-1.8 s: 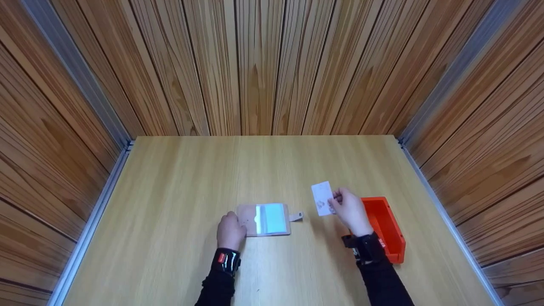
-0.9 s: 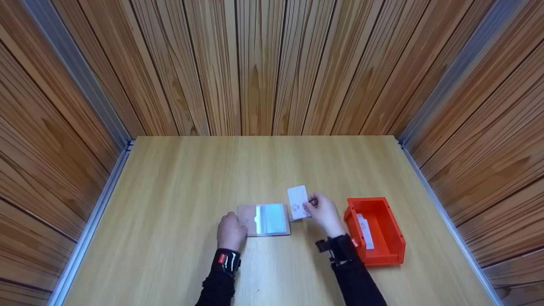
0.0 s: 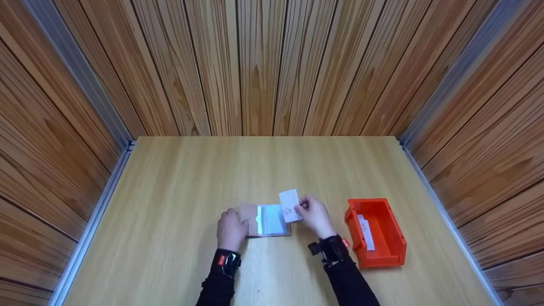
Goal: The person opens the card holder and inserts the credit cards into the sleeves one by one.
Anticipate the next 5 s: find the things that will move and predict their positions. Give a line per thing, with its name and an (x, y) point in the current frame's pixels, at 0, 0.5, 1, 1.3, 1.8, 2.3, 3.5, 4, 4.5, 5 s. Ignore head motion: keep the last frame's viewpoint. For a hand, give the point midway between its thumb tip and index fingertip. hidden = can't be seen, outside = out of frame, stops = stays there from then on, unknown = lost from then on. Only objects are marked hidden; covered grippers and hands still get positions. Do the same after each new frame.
white patterned credit card: (290, 206) (287, 207) (282, 208) (279, 209) (277, 210) (271, 209) (257, 217) stops
left hand: (246, 219) (258, 209) (273, 210) (275, 211) (275, 211) (268, 209) (255, 214) stops
right hand: (302, 207) (299, 208) (295, 210) (292, 211) (289, 212) (289, 211) (289, 221) stops

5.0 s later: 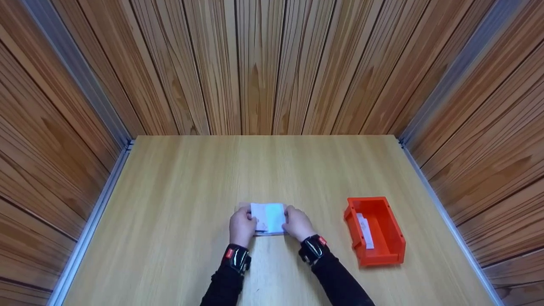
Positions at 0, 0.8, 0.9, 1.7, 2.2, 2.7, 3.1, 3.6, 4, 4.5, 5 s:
white patterned credit card: (260, 217) (261, 217) (261, 217) (266, 217) (270, 218) stops
left hand: (257, 215) (258, 216) (258, 217) (263, 219) (266, 219) (269, 219) (269, 222) (268, 222) (265, 215) (251, 210) (246, 212)

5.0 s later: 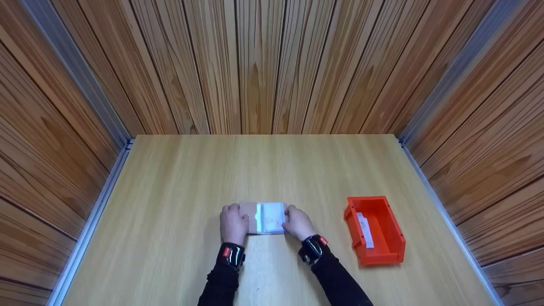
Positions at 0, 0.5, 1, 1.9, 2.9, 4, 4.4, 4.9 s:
right hand: (289, 220) (288, 220) (288, 220) (287, 211) (282, 204) (280, 204) (280, 203) (281, 198)

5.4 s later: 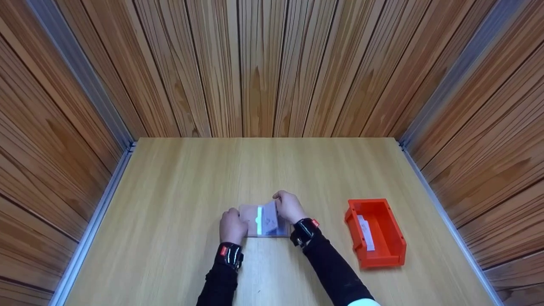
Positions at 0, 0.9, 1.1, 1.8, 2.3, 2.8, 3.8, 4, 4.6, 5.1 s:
white patterned credit card: (270, 218) (263, 218) (256, 218) stops
right hand: (279, 200) (270, 211) (269, 213) (269, 216) (269, 216) (269, 216) (298, 204) (304, 202) (330, 200) (352, 201)

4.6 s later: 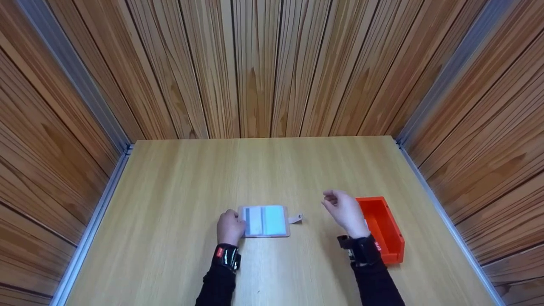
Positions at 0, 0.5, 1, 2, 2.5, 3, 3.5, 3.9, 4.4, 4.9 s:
right hand: (328, 199) (350, 199) (364, 206) (368, 220) (368, 227) stops

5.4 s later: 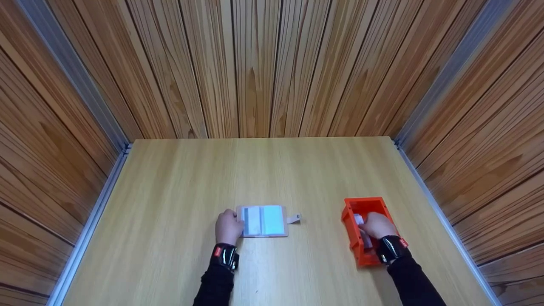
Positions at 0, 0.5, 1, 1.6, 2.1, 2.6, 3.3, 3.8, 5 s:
white patterned credit card: (364, 230) (364, 229) (364, 227) (365, 223) (370, 215) (370, 207) (348, 197) (332, 194) (298, 200)
right hand: (367, 229) (366, 226) (371, 223) (374, 220) (381, 212) (381, 205) (359, 192) (342, 191) (307, 197)

